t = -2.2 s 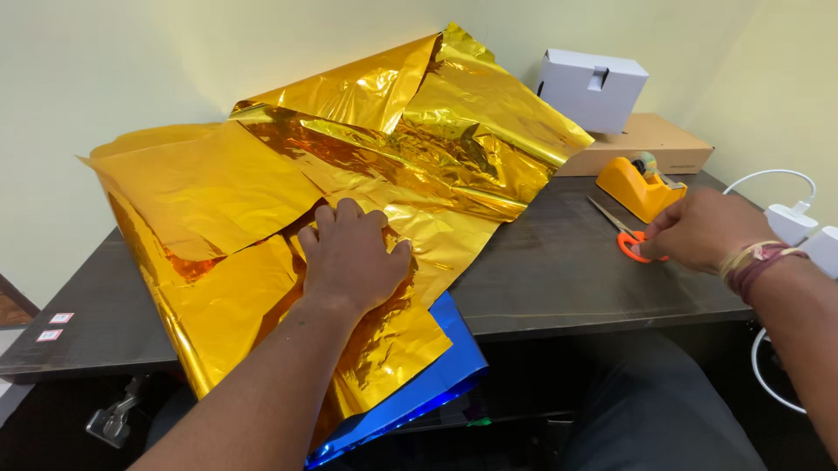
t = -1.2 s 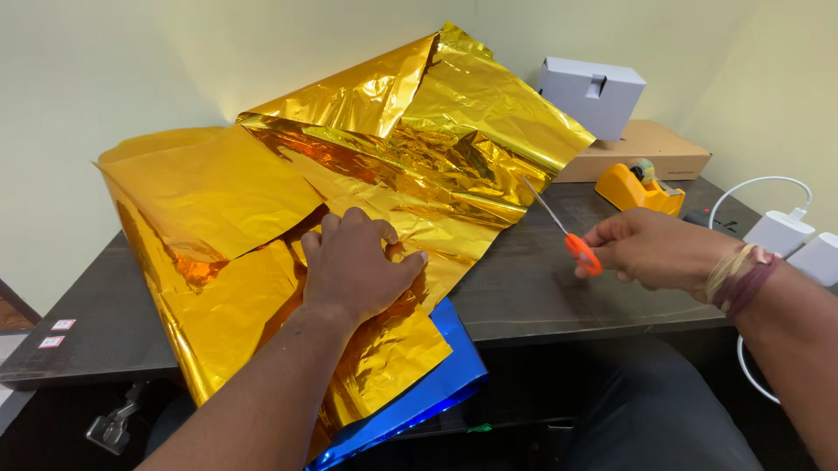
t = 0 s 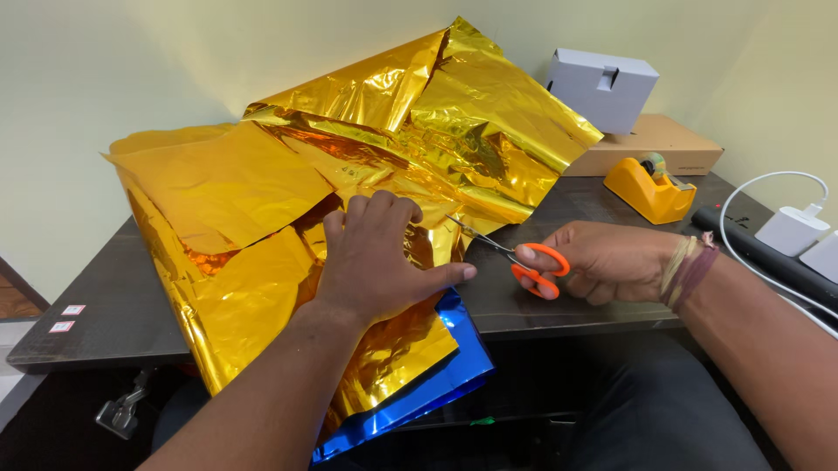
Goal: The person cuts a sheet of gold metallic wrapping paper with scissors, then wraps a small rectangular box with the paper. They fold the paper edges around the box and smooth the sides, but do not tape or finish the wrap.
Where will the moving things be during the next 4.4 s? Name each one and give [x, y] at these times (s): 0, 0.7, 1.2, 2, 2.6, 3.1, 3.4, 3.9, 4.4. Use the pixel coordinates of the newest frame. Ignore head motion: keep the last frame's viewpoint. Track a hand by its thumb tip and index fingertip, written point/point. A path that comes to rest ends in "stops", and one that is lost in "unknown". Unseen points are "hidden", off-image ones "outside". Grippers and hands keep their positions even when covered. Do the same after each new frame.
orange-handled scissors: [515, 256] [519, 256] [523, 250] [498, 239] [487, 233] [482, 234] [475, 230] [479, 234] [491, 239]
gold metallic wrapping paper sheet: [380, 187] [382, 184] [384, 186] [383, 185] [382, 190] [382, 192] [384, 188] [372, 191] [363, 191]
left hand: [471, 280]/[416, 222] [471, 278]/[422, 240] [473, 276]/[421, 235] [478, 278]/[427, 236] [456, 280]/[429, 243] [431, 252]/[427, 240] [430, 250]/[429, 238] [442, 246]/[423, 237] [425, 249]/[420, 244]
right hand: [519, 250]/[536, 290] [531, 263]/[540, 297] [541, 253]/[539, 290] [514, 235]/[515, 274] [498, 227]/[503, 262] [492, 232]/[499, 260] [485, 227]/[491, 257] [483, 227]/[491, 257] [493, 238]/[488, 257]

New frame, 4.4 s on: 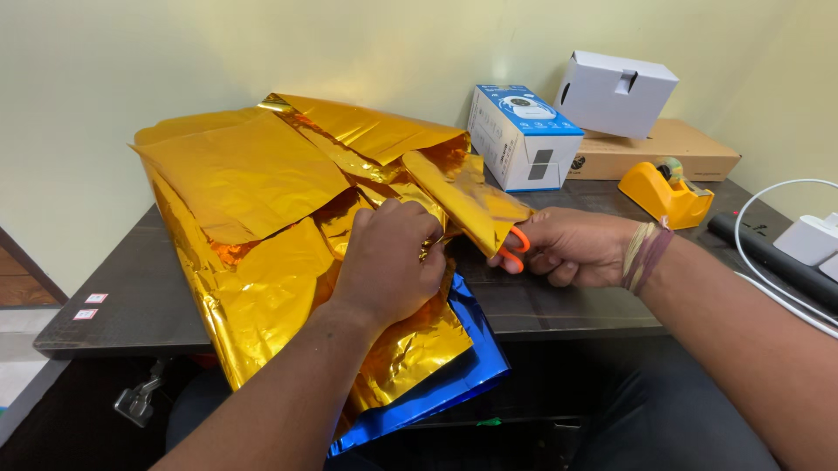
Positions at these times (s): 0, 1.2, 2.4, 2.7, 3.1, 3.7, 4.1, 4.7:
orange-handled scissors: [504, 243] [469, 218] [462, 208] [461, 204] [464, 203] [471, 199] [475, 198] [476, 192]
left hand: [439, 251]/[434, 246] [454, 261]/[454, 258] [445, 243]/[442, 233] [445, 240]/[444, 233] [445, 243]/[445, 237] [457, 253]/[457, 248] [471, 265]/[460, 255] [474, 242]/[447, 200]
right hand: [506, 243]/[500, 261] [478, 216]/[482, 244] [477, 212]/[474, 236] [475, 205]/[473, 231] [481, 201]/[481, 231] [488, 196]/[483, 225] [487, 192]/[483, 220] [494, 186]/[491, 213]

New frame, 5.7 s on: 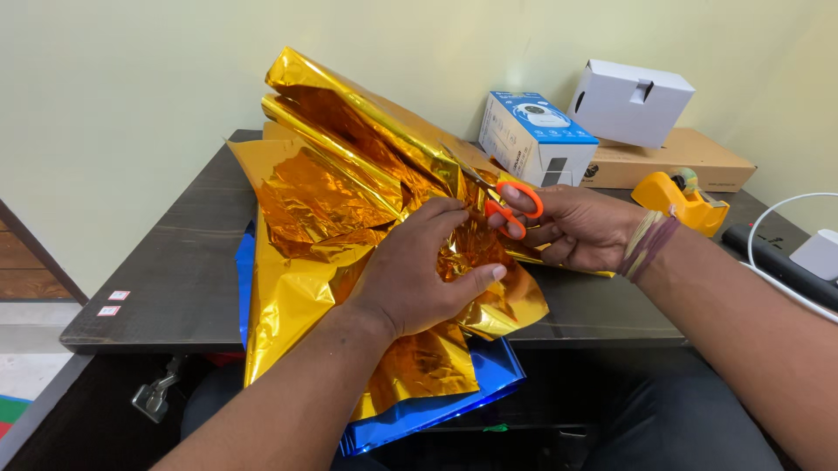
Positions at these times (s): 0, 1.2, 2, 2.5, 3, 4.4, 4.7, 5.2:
orange-handled scissors: [492, 192] [496, 184] [517, 208] [500, 163] [491, 227] [491, 237] [487, 225] [480, 213]
left hand: [498, 275]/[466, 216] [475, 256]/[450, 235] [445, 231]/[422, 247] [431, 238]/[424, 233] [413, 216]/[404, 214] [421, 220]/[410, 214] [430, 227]/[421, 219] [432, 230]/[423, 220]
right hand: [510, 188]/[502, 222] [513, 195]/[505, 214] [506, 212]/[532, 243] [515, 186]/[510, 201] [507, 214]/[509, 263] [498, 227]/[519, 265] [496, 218]/[497, 254] [490, 205]/[502, 248]

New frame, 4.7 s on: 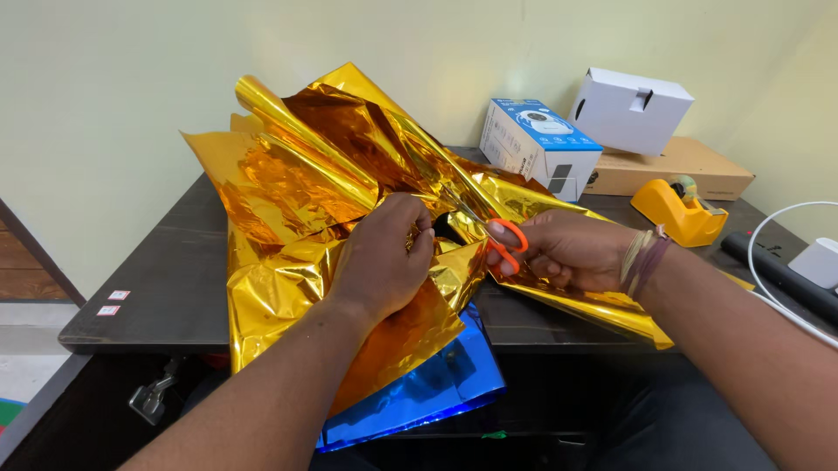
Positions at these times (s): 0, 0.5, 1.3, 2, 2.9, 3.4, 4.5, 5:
orange-handled scissors: [486, 232] [479, 220] [486, 224] [471, 211] [475, 206] [484, 208] [459, 206] [452, 198]
left hand: [429, 233]/[420, 225] [431, 236]/[422, 226] [428, 227]/[419, 220] [440, 240]/[431, 234] [441, 245]/[434, 238] [453, 249]/[422, 212] [439, 205]/[401, 203] [416, 180]/[414, 200]
right hand: [495, 224]/[495, 260] [489, 212]/[501, 254] [498, 210]/[502, 250] [482, 213]/[494, 242] [492, 205]/[488, 238] [499, 202]/[496, 233] [476, 195]/[475, 230] [463, 188]/[463, 224]

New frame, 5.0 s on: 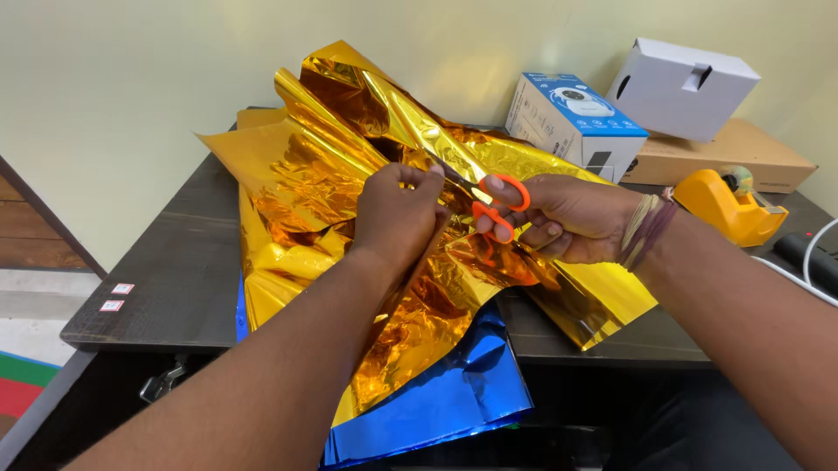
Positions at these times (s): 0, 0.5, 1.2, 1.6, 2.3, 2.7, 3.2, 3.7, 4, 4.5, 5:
orange-handled scissors: [475, 191] [461, 184] [444, 168] [444, 168] [441, 142] [439, 125] [439, 144] [441, 167] [438, 173] [444, 187] [447, 184]
gold metallic wrapping paper sheet: [427, 203] [418, 199] [412, 206] [410, 208] [405, 200] [407, 201] [413, 230] [412, 225] stops
left hand: [437, 169]/[433, 190] [428, 165]/[429, 184] [432, 165]/[426, 184] [439, 172]/[432, 190] [456, 200]/[445, 209] [461, 217]/[445, 229] [424, 144]/[405, 138] [367, 110]/[383, 97] [379, 107]/[377, 102] [335, 100]/[326, 113] [345, 95]/[319, 68]
right hand: [489, 180]/[486, 220] [479, 172]/[476, 212] [458, 166]/[457, 212] [454, 166]/[460, 211] [458, 145]/[461, 175] [455, 137]/[452, 158] [455, 150]/[457, 178] [455, 176]/[450, 203] [456, 186]/[454, 214] [454, 194]/[460, 221] [463, 192]/[460, 216]

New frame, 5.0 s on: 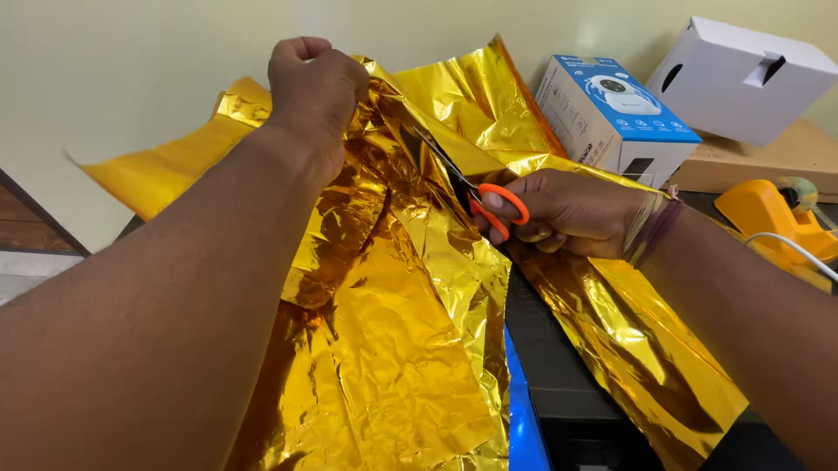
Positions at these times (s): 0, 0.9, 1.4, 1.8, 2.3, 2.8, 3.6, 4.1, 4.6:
orange-handled scissors: [471, 190] [482, 184] [484, 185] [478, 180] [470, 169] [462, 155] [453, 143] [454, 142] [450, 131]
gold metallic wrapping paper sheet: [422, 229] [427, 228] [427, 227] [432, 238] [433, 244] [431, 236] stops
left hand: [358, 81]/[329, 49] [317, 71]/[297, 61] [368, 67]/[306, 78] [435, 151]/[420, 180] [433, 152]/[429, 178] [422, 146]/[421, 173] [419, 130]/[413, 161] [417, 129]/[409, 162] [433, 139]/[425, 172]
right hand: [490, 200]/[485, 226] [499, 187]/[492, 221] [504, 185]/[493, 219] [501, 177]/[489, 217] [497, 166]/[477, 207] [479, 153]/[483, 190] [473, 136]/[463, 188] [476, 133]/[465, 182] [465, 123]/[466, 175]

